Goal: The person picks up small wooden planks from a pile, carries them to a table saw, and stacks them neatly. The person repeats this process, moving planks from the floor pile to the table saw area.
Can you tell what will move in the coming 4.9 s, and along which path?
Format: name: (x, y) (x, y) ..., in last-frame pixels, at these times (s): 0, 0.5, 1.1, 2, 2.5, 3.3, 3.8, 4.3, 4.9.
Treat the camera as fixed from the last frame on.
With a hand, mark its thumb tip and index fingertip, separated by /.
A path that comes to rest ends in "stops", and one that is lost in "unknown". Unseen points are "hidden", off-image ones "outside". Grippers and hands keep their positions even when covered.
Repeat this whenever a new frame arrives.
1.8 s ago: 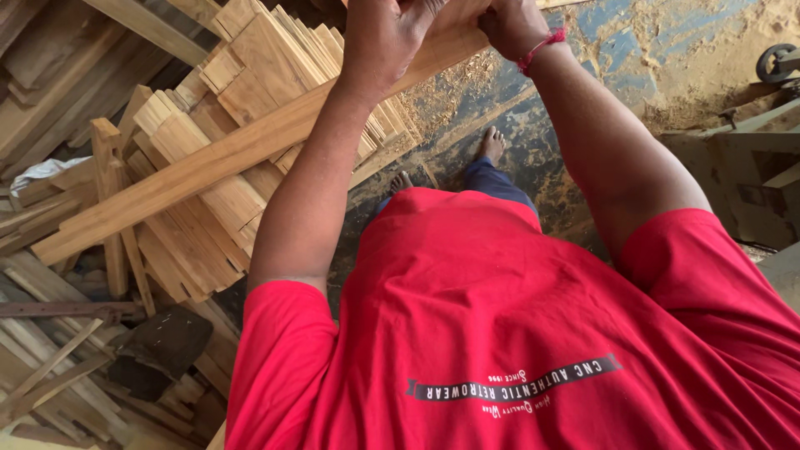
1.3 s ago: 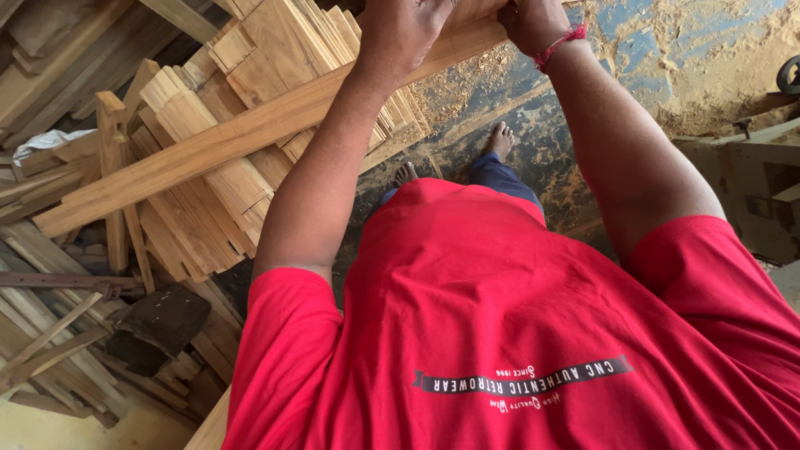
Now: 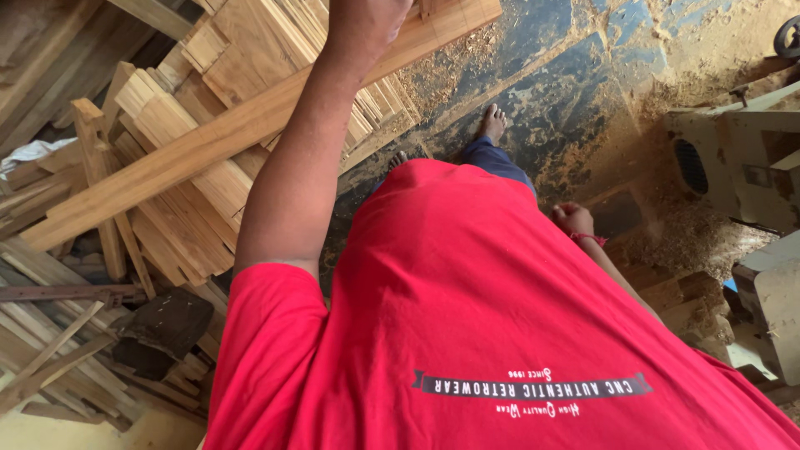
short wooden plank with tenons: outside outside (570, 22) outside outside outside outside outside outside
long wooden rail with mortises: (260, 119) (260, 119) (262, 119) (228, 122) stops
right hand: (552, 202)/(555, 205) (531, 64)/(559, 26) (628, 43)/(619, 30) outside outside outside outside outside (533, 170)/(533, 172)

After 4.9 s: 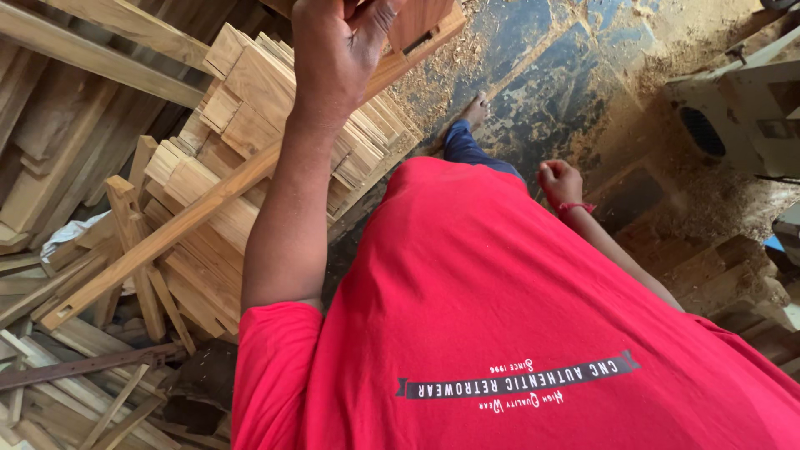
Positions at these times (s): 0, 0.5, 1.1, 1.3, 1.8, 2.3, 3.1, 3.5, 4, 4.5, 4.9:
short wooden plank with tenons: (415, 19) (409, 53) (417, 58) (416, 57) (413, 51) (430, 42) outside outside outside outside outside
left hand: outside/(383, 3) (397, 23)/(373, 39) (400, 31)/(373, 43) (400, 30)/(375, 46) (386, 19)/(367, 21) (412, 0)/(386, 5) outside outside outside outside outside
right hand: (543, 165)/(543, 167) (561, 154)/(559, 157) (554, 192)/(553, 195) (553, 185)/(553, 188) (553, 185)/(552, 188) (535, 194)/(537, 192) outside unknown

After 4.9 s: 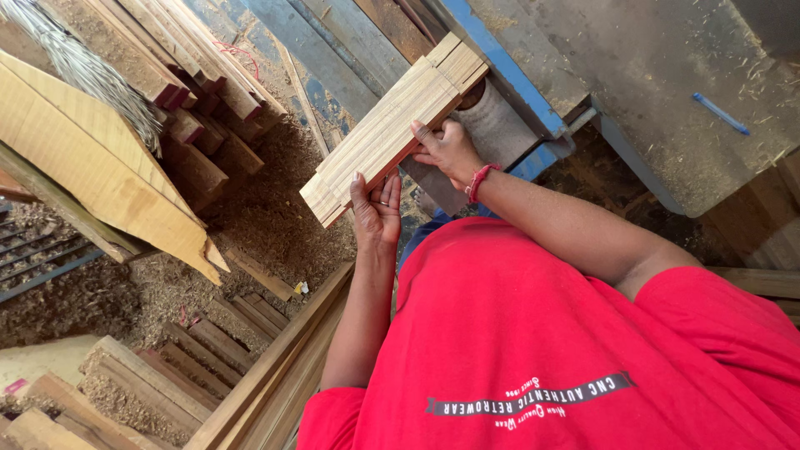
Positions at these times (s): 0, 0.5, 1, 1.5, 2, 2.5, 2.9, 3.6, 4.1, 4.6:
short wooden plank with tenons: (395, 127) (389, 123) (384, 117) (403, 157) (358, 215) (356, 254) (373, 241) (380, 226) (376, 226) (332, 228)
small wood offcut: hidden hidden hidden hidden hidden (457, 200) (452, 221) hidden hidden hidden
left hand: (358, 177)/(369, 172) (351, 170)/(362, 167) (345, 163)/(357, 161) (365, 202)/(378, 194) (276, 273)/(291, 227) (274, 290)/(294, 247) (285, 297)/(308, 250) (292, 277)/(312, 233) (290, 287)/(309, 243) (237, 255)/(249, 217)
right hand: (417, 125)/(417, 128) (409, 117)/(412, 123) (402, 110)/(405, 118) (434, 161)/(439, 177) (485, 143)/(472, 147) (466, 179)/(459, 207) (483, 214)/(471, 202) (520, 198)/(530, 167) (480, 188)/(472, 183) (464, 239)/(463, 226)

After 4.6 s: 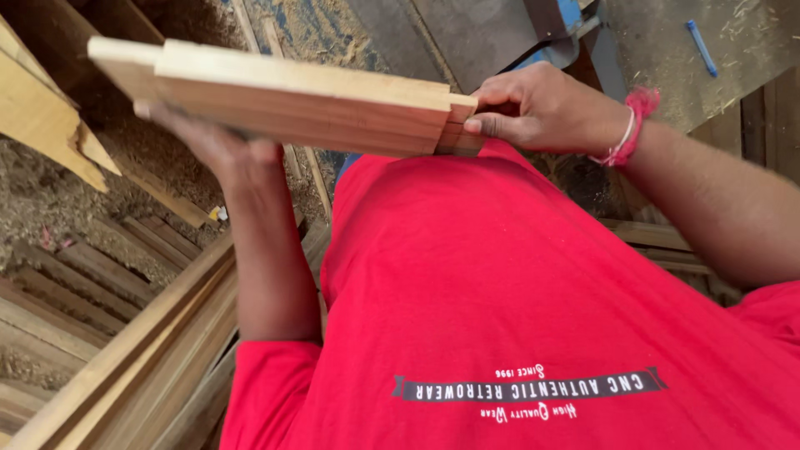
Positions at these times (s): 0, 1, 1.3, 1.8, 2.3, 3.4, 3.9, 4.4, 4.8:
short wooden plank with tenons: (294, 100) (313, 118) (322, 132) (336, 150) (359, 128) (468, 178) (447, 143) (446, 165) (479, 195)
left hand: (142, 125)/(158, 79) (183, 99)/(225, 91) (206, 127)/(243, 120) (231, 144)/(264, 131) (250, 148)/(280, 114) (446, 173)/(438, 176) (431, 159)/(418, 154) (430, 168)/(418, 162) (429, 173)/(412, 145)
right hand: (474, 127)/(470, 113) (430, 126)/(429, 131) (421, 137)/(422, 142) (427, 150)/(424, 157) (458, 99)/(432, 101) (464, 224)/(502, 154) (440, 198)/(483, 138) (438, 213)/(479, 155) (461, 224)/(498, 178)

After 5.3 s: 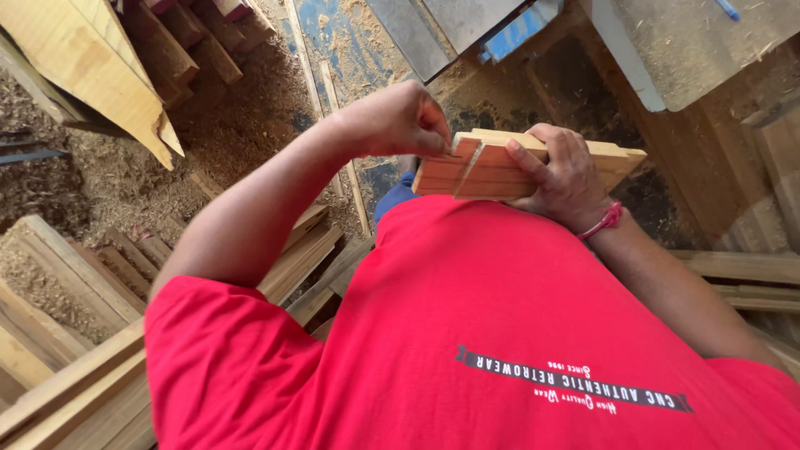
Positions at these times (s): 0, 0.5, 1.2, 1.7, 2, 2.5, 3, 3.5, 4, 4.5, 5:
short wooden plank with tenons: (519, 166) (504, 163) outside (396, 6) outside outside outside outside (391, 52) (394, 118) (531, 231)
left hand: (442, 146)/(444, 146) (422, 123)/(432, 117) (375, 86)/(368, 75) (338, 17)/(338, 45) outside/(324, 0) outside outside/(317, 5) outside (319, 66)/(314, 65) (409, 161)/(374, 151) (522, 277)/(503, 278)
right hand: (496, 201)/(510, 141) (498, 204)/(519, 128) outside (428, 5)/(425, 20) outside outside outside outside outside (447, 17)/(433, 21) (573, 73)/(552, 109)

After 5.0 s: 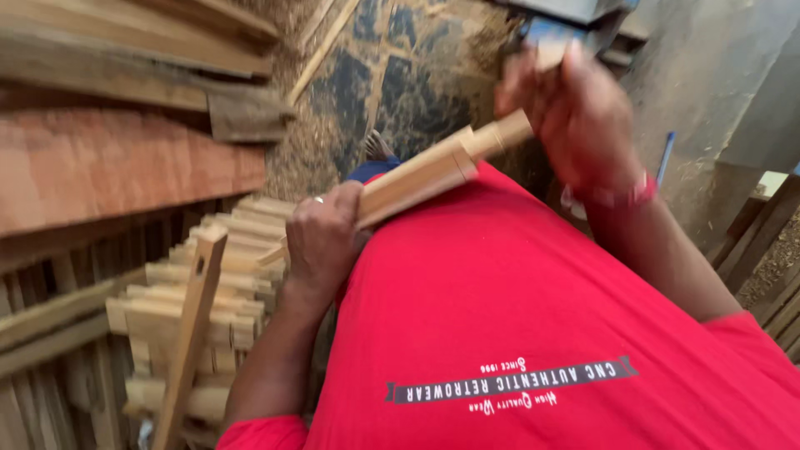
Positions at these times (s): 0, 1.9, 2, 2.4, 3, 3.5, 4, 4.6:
short wooden plank with tenons: (412, 181) hidden hidden (164, 332) (143, 339) (133, 352) (176, 353) (205, 243)
long wooden rail with mortises: (191, 331) (191, 331) (191, 331) (191, 331) (191, 331) (191, 331) (191, 331) (226, 355)
right hand: (567, 56)/(526, 69) (387, 281)/(390, 268) (386, 282)/(389, 270) (377, 286)/(380, 272) (372, 277)/(374, 266) (359, 282)/(361, 271) (213, 371)/(194, 337) (222, 281)/(221, 236)

